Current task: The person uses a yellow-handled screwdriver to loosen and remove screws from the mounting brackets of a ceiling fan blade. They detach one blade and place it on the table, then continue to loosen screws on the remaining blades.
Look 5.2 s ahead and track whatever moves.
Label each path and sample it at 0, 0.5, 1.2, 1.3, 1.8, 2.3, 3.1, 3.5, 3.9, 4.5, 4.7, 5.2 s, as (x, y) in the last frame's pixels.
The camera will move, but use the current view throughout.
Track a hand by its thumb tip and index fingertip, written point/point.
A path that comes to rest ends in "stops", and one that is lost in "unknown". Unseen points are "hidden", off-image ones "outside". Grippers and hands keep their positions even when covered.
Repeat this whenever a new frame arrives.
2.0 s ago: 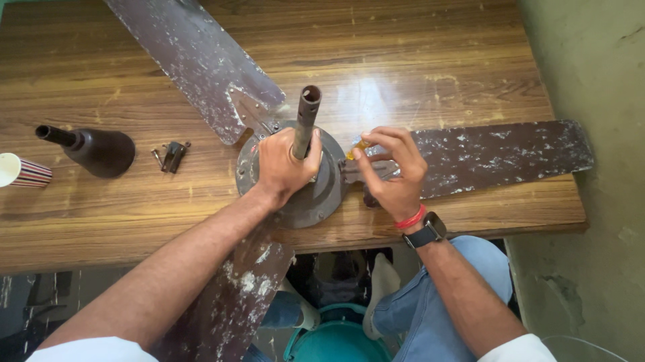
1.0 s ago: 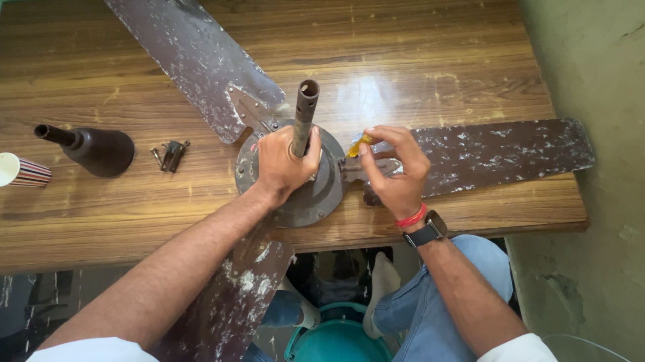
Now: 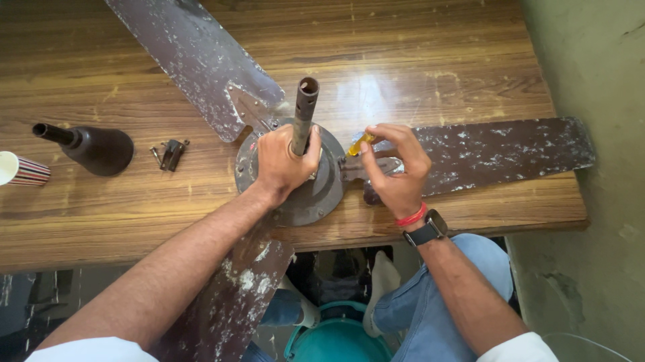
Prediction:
yellow-handled screwdriver: (358, 146) (357, 146) (355, 147) (355, 147) (356, 147) (356, 146) (355, 146) (367, 145) (369, 158) (362, 159) (375, 151) (378, 152)
small bracket screw: (342, 160) (341, 161) (341, 160) (341, 160) (341, 159) (341, 160) (340, 159) (340, 159) (341, 158) (342, 156) (356, 140) (357, 145)
right hand: (366, 142)/(371, 128) (364, 142)/(370, 127) (361, 143)/(369, 129) (361, 142)/(369, 128) (363, 141)/(370, 127) (365, 142)/(371, 127) (360, 142)/(369, 126) (376, 138)/(379, 126) (348, 162)/(342, 147) (345, 158)/(346, 150) (356, 143)/(358, 137) (360, 151)/(358, 137)

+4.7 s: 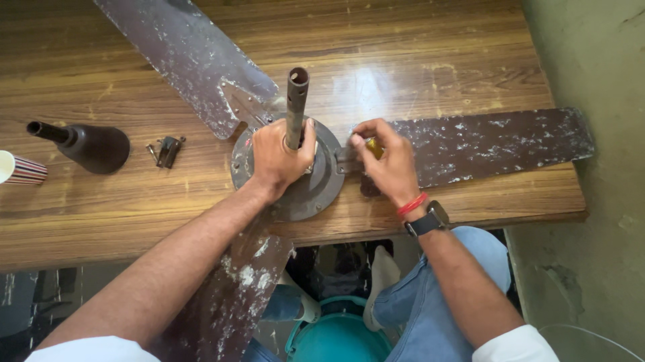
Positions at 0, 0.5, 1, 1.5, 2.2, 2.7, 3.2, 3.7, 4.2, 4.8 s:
yellow-handled screwdriver: (373, 147) (376, 148) (377, 129) (349, 125) (367, 147) (379, 107) (379, 111) (363, 174) (362, 175) (367, 179)
brown paint-flecked fan blade: (475, 147) (475, 147) (475, 147) (475, 147) (477, 147) (482, 124) (477, 124) (472, 121) stops
small bracket screw: (354, 136) (355, 141) (353, 123) (332, 122) (334, 129) stops
left hand: (312, 123)/(307, 134) (312, 122)/(307, 134) (313, 123)/(309, 131) (315, 122)/(309, 133) (313, 122)/(309, 131) (314, 121)/(311, 131) (312, 122)/(308, 134) (309, 124)/(305, 133) (312, 121)/(303, 128) (287, 117)/(265, 113)
right hand: (354, 139)/(356, 133) (358, 147)/(356, 134) (353, 128)/(353, 118) (336, 128)/(333, 120) (351, 180)/(342, 142) (358, 121)/(362, 92) (356, 110)/(361, 105) (343, 182)/(340, 180) (337, 178)/(339, 158) (341, 183)/(341, 151)

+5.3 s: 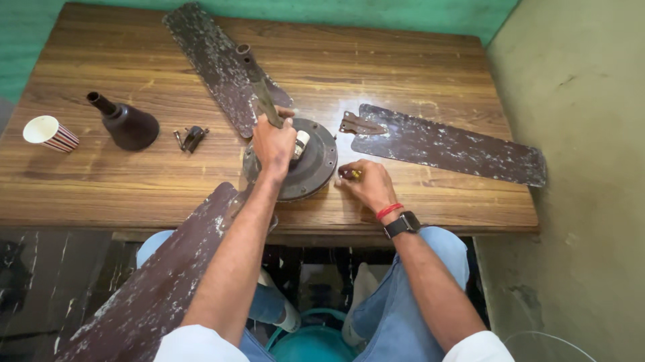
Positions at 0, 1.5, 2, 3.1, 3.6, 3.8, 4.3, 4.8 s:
yellow-handled screwdriver: (353, 174) (378, 167) (378, 164) (354, 210) (350, 208) (347, 206) (349, 201) (327, 182)
ceiling fan motor with downrod and blades: (290, 158) (288, 157) (288, 157) (288, 160) (291, 158) (289, 163) (285, 163) (274, 161)
small bracket screw: (335, 136) hidden (364, 167) (367, 171) stops
small bracket screw: (340, 178) (364, 167) stops
left hand: (290, 120)/(291, 114) (290, 127)/(298, 116) (289, 127)/(297, 116) (310, 120)/(273, 110) (299, 239)/(287, 232) (264, 230)/(260, 224) (254, 226)/(253, 223) (256, 239)/(255, 227)
right hand: (339, 182)/(343, 169) (365, 171)/(362, 164) (366, 170)/(364, 163) (331, 166)/(320, 178) (333, 167)/(323, 177) (335, 170)/(323, 179) (338, 172)/(329, 184) (332, 172)/(312, 156)

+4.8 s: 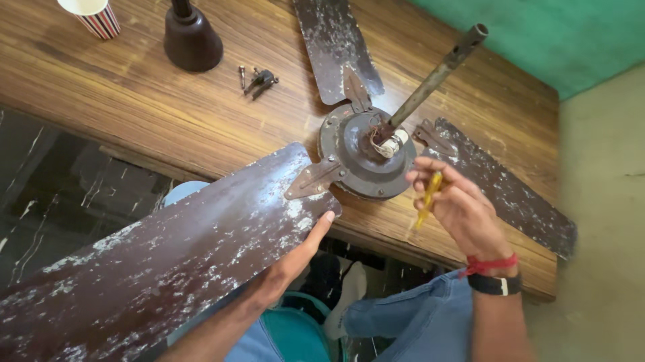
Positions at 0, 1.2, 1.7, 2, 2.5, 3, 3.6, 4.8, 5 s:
yellow-handled screwdriver: (428, 196) (373, 152) (366, 154) (363, 153) (365, 156) (378, 157) (384, 158) (373, 156) (372, 155)
ceiling fan motor with downrod and blades: (367, 150) (366, 148) (366, 150) (366, 150) (372, 151) (376, 153) (379, 156) (374, 151) (373, 151)
right hand: (440, 188)/(419, 162) (370, 156)/(381, 126) (362, 159)/(369, 126) (362, 156)/(373, 122) (364, 155)/(363, 135) (372, 159)/(375, 136) (380, 156)/(378, 129) (370, 154)/(375, 127) (368, 155)/(373, 128)

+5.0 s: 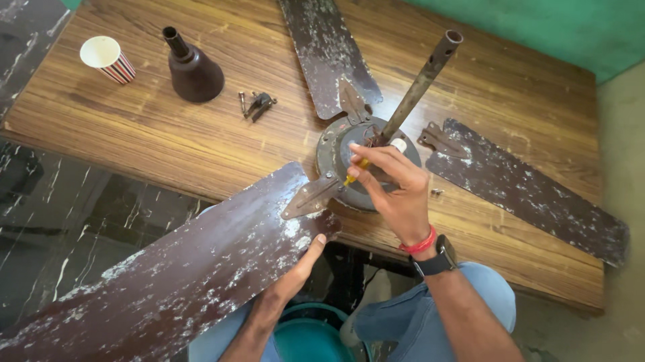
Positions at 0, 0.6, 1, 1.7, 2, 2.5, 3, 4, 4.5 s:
yellow-handled screwdriver: (357, 171) (354, 171) (354, 172) (351, 173) (352, 172) (353, 173) (347, 172) (338, 173) (337, 175)
left hand: (322, 236)/(315, 219) (323, 238)/(318, 229) (322, 238)/(318, 228) (323, 237)/(318, 230) (323, 238)/(322, 229) (321, 235)/(328, 230) (319, 237)/(328, 232) (319, 236)/(328, 234) (329, 228)/(335, 230)
right hand: (354, 170)/(354, 145) (349, 171)/(351, 143) (349, 172)/(352, 143) (350, 175)/(354, 152) (351, 174)/(352, 153) (354, 173)/(358, 154) (348, 176)/(351, 154) stops

